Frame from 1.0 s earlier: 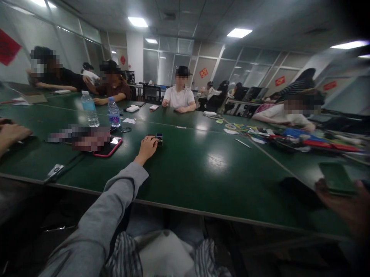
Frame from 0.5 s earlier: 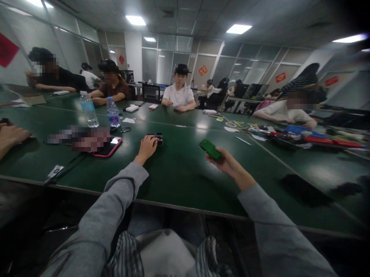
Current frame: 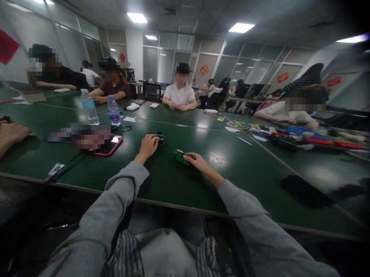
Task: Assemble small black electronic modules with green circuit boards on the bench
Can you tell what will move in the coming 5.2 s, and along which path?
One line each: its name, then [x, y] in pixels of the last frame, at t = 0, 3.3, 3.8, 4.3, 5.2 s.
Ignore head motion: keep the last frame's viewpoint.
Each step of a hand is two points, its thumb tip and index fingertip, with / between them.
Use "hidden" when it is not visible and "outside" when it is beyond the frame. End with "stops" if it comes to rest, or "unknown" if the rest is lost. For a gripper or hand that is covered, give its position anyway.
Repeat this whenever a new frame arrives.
green circuit board: [182, 158] hidden hidden [284, 172] [179, 142]
black open housing: [305, 191] [305, 191] [286, 183] [275, 179] [176, 146]

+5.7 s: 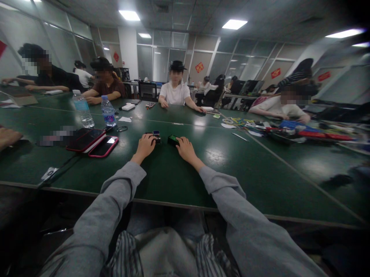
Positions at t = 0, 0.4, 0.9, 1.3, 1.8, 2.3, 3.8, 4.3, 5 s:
black open housing: [172, 142] [173, 141] [180, 141] stops
electronic module with blue panel: [157, 136] [162, 139] [167, 144] stops
right hand: [178, 145]/[176, 138] [172, 143]/[172, 136] [170, 144]/[170, 147] [165, 154]/[164, 142] stops

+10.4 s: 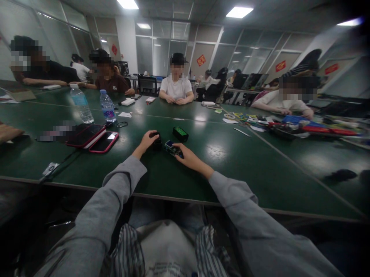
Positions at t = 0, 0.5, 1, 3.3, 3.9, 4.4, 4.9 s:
electronic module with blue panel: [173, 148] [232, 160] [306, 174] hidden hidden [233, 155] [158, 145]
black plastic cover: [156, 141] [157, 141] [158, 141] hidden hidden [244, 153] [162, 140]
left hand: [159, 136]/[158, 132] [159, 136]/[158, 132] [155, 134]/[158, 133] [165, 140]/[167, 140] [165, 140]/[167, 141] [165, 140]/[167, 140] [146, 128]/[150, 127]

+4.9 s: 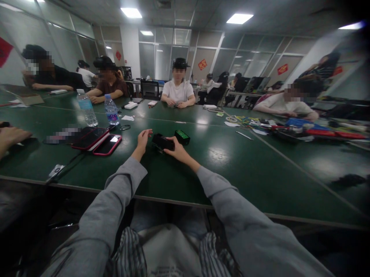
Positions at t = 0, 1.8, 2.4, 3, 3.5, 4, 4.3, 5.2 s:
black plastic cover: [164, 142] [170, 138] [167, 141] stops
left hand: [149, 131]/[152, 130] [161, 143]/[161, 138] [160, 143]/[159, 136] [163, 139]/[164, 136] stops
right hand: [166, 151]/[168, 140] [172, 144]/[175, 136] [171, 149]/[172, 139] [167, 151]/[169, 140] [168, 151]/[169, 143] stops

